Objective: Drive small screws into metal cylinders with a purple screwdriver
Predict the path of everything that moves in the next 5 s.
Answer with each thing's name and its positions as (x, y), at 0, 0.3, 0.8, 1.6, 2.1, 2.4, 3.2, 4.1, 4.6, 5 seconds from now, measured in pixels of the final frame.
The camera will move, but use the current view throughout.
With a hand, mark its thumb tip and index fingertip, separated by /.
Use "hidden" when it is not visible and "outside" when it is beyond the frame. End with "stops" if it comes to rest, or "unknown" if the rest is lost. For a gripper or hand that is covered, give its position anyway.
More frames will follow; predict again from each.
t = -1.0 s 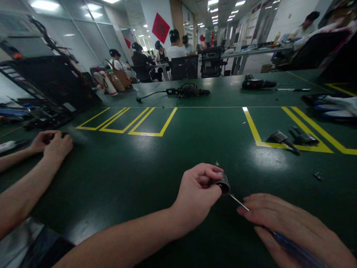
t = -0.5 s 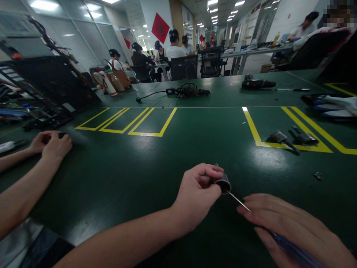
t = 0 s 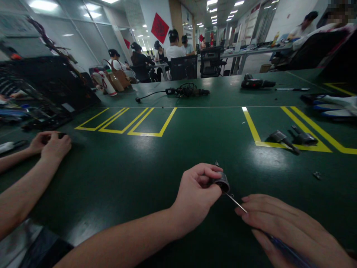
purple screwdriver: (273, 239) (276, 239) (267, 236) (266, 232) (265, 235) (265, 237) (265, 183) (274, 229) (272, 237) (268, 240)
metal cylinder with shaft: (221, 183) (221, 182) (222, 180) (219, 176) (218, 178) (219, 179) (218, 177) (223, 183) stops
left hand: (222, 189)/(222, 182) (223, 188)/(222, 181) (224, 189)/(223, 179) (220, 182)/(218, 175) (220, 181)/(217, 178) (221, 182)/(218, 179) (219, 182)/(218, 172) (226, 186)/(226, 176) (221, 182)/(224, 179) (222, 183)/(224, 179)
right hand: (262, 235)/(242, 222) (260, 229)/(243, 219) (259, 231)/(238, 215) (259, 228)/(239, 214) (258, 230)/(238, 217) (259, 231)/(236, 216) (253, 179)/(251, 195) (258, 224)/(244, 210) (260, 228)/(245, 218) (257, 233)/(240, 221)

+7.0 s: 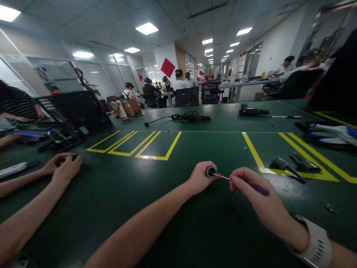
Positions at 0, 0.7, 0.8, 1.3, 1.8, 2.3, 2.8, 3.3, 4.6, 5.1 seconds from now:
right hand: (232, 176)/(230, 184) (235, 174)/(232, 183) (236, 176)/(232, 183) (233, 181)/(230, 188) (234, 178)/(230, 185) (234, 175)/(230, 182) (229, 186)/(228, 189) (233, 178)/(230, 184) (234, 176)/(231, 182) (235, 174)/(232, 180)

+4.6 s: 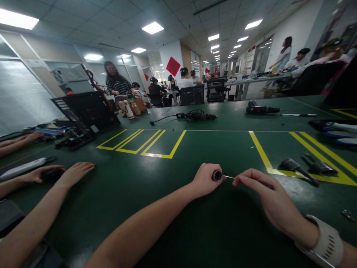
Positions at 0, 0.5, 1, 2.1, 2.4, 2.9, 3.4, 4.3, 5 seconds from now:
purple screwdriver: (247, 181) (246, 182) (247, 184) (252, 180) (248, 183) (246, 180) (247, 181) (236, 201) (256, 186)
right hand: (240, 175)/(236, 181) (240, 174)/(237, 180) (238, 179)/(236, 185) (245, 172)/(243, 181) (240, 178)/(236, 183) (243, 174)/(237, 178) (243, 173)/(239, 179) (232, 202)/(223, 201) (248, 176)/(247, 185)

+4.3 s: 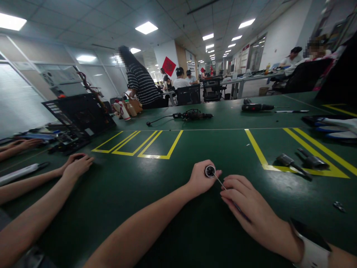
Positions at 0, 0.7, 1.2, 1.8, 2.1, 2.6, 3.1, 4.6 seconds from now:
purple screwdriver: (232, 199) (251, 184) (257, 178) (254, 173) (252, 173) (251, 171) (250, 166) (331, 150)
metal cylinder with shaft: (210, 171) (212, 175) (221, 185) (222, 185) (224, 194) (219, 182) (215, 172) (235, 173)
left hand: (222, 173)/(214, 175) (226, 178)/(218, 178) (235, 193)/(226, 188) (232, 188)/(226, 188) (235, 198)/(227, 194) (226, 181)/(219, 181) (223, 172)/(216, 171) (248, 185)/(238, 174)
right hand: (228, 200)/(219, 200) (243, 174)/(242, 183) (255, 161)/(268, 175) (256, 159)/(266, 170) (255, 159)/(264, 169) (254, 160)/(262, 167) (254, 159)/(256, 163) (310, 146)/(303, 147)

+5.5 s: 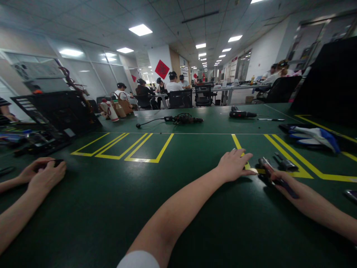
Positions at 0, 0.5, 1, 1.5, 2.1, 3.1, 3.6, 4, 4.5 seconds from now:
purple screwdriver: (277, 178) (280, 197) (301, 208) (251, 210) (225, 161) (262, 195) (271, 200) (270, 201) (275, 224)
metal cylinder with shaft: (245, 165) (242, 165) (242, 163) (260, 161) stops
metal cylinder with shaft: (263, 172) (264, 190) (283, 198) (231, 201) (186, 174) (203, 177) (210, 184) (219, 190) (220, 193)
left hand: (259, 173)/(253, 155) (271, 167)/(263, 161) (261, 168)/(251, 160) (223, 209)/(227, 199) (193, 174)/(191, 172) (205, 178)/(207, 171) (208, 187)/(211, 172) (221, 199)/(220, 180) (223, 202)/(221, 183)
right hand: (274, 187)/(270, 181) (273, 204)/(267, 199) (291, 214)/(285, 205) (244, 222)/(237, 212) (221, 168)/(219, 163) (254, 180)/(260, 201) (265, 186)/(272, 208) (261, 186)/(268, 209) (259, 215)/(271, 240)

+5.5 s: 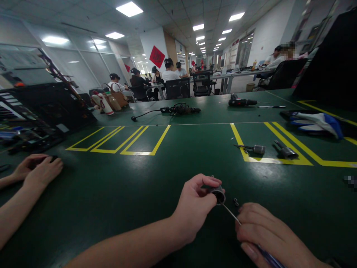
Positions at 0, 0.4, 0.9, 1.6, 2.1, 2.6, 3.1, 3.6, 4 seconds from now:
purple screwdriver: (257, 244) (266, 243) (277, 194) (272, 202) (271, 206) (267, 244) (271, 223) (193, 215) (160, 217)
metal cylinder with shaft: (218, 196) (216, 195) (209, 191) (212, 191) (216, 191) (222, 198) (196, 168) (170, 151) (159, 146)
left hand: (220, 200)/(218, 189) (220, 195)/(219, 190) (206, 195)/(210, 186) (211, 195)/(215, 184) (215, 192)/(219, 181) (226, 202)/(225, 187) (196, 169)/(197, 161) (171, 152)/(169, 147) (160, 147)/(158, 143)
right hand: (244, 240)/(237, 249) (259, 245)/(258, 258) (264, 183)/(271, 201) (254, 190)/(263, 217) (254, 194)/(260, 218) (250, 246)/(245, 253) (249, 222)/(248, 235) (187, 221)/(178, 223) (166, 220)/(154, 225)

